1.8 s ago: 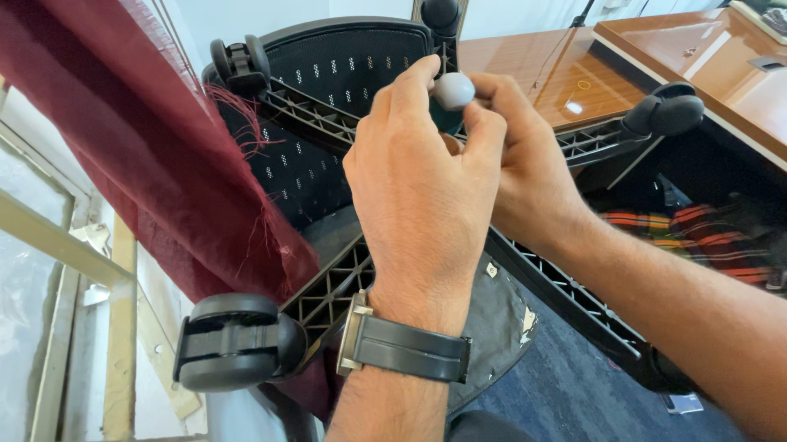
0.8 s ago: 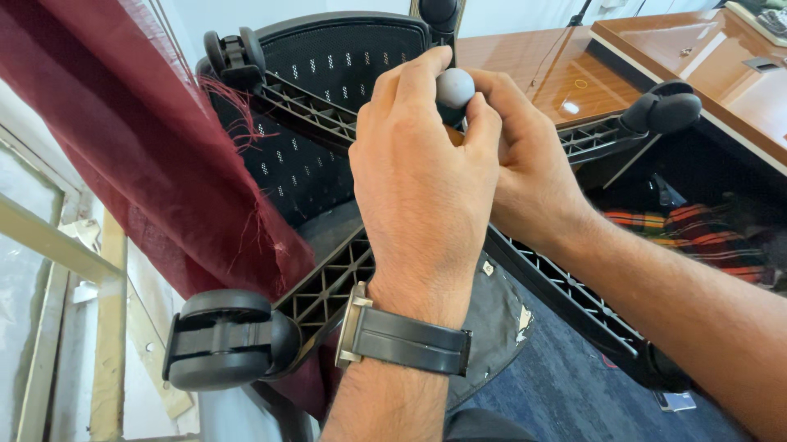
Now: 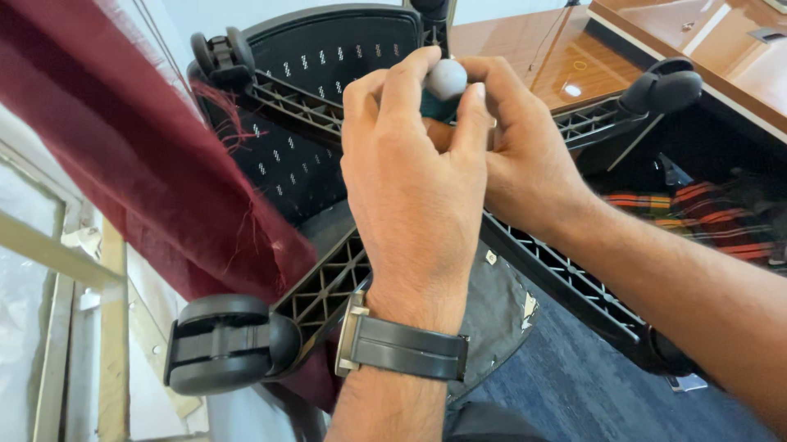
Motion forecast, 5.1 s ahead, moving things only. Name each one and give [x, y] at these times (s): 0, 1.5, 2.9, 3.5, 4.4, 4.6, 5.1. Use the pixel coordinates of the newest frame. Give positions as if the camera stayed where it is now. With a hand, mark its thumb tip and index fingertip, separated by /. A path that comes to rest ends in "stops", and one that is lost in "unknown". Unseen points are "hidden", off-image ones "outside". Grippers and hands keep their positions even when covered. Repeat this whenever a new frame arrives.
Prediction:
left hand: [472, 90]/[427, 53] [479, 97]/[438, 66] [456, 87]/[416, 27] [456, 82]/[417, 31] [463, 90]/[410, 30] [456, 82]/[417, 36] [462, 88]/[413, 35]
right hand: [425, 133]/[439, 78] [438, 111]/[449, 71] [416, 128]/[438, 71] [429, 141]/[432, 97] [432, 131]/[441, 84] [439, 135]/[436, 83] [429, 146]/[431, 102]

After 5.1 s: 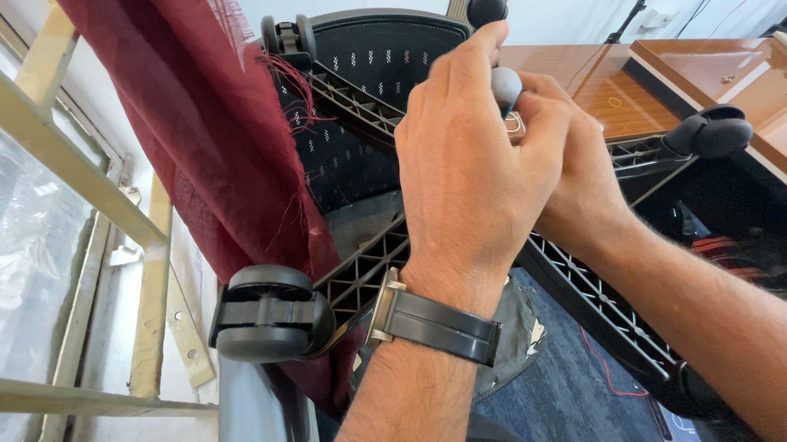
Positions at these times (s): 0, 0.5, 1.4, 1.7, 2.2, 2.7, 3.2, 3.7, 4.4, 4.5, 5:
left hand: [535, 90]/[495, 32] [531, 97]/[487, 42] [534, 90]/[490, 38] [539, 93]/[492, 36] [541, 94]/[493, 37] [537, 99]/[494, 41] [535, 89]/[496, 40] [542, 91]/[509, 47] [547, 93]/[521, 52] stops
right hand: [483, 145]/[491, 103] [484, 126]/[501, 78] [485, 136]/[497, 74] [490, 129]/[510, 86] [500, 114]/[510, 85] [496, 132]/[512, 79] [488, 131]/[496, 70] [489, 127]/[504, 70] [492, 135]/[505, 77] stops

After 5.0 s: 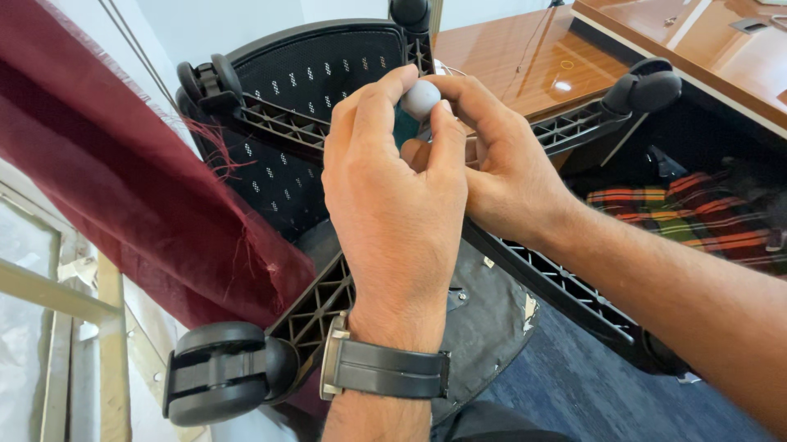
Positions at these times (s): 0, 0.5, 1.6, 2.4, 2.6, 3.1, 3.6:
right hand: [417, 155]/[414, 90] [406, 156]/[412, 90] [414, 159]/[411, 93] [416, 161]/[412, 93] [415, 160]/[412, 97] [437, 160]/[428, 99] [442, 158]/[437, 91]

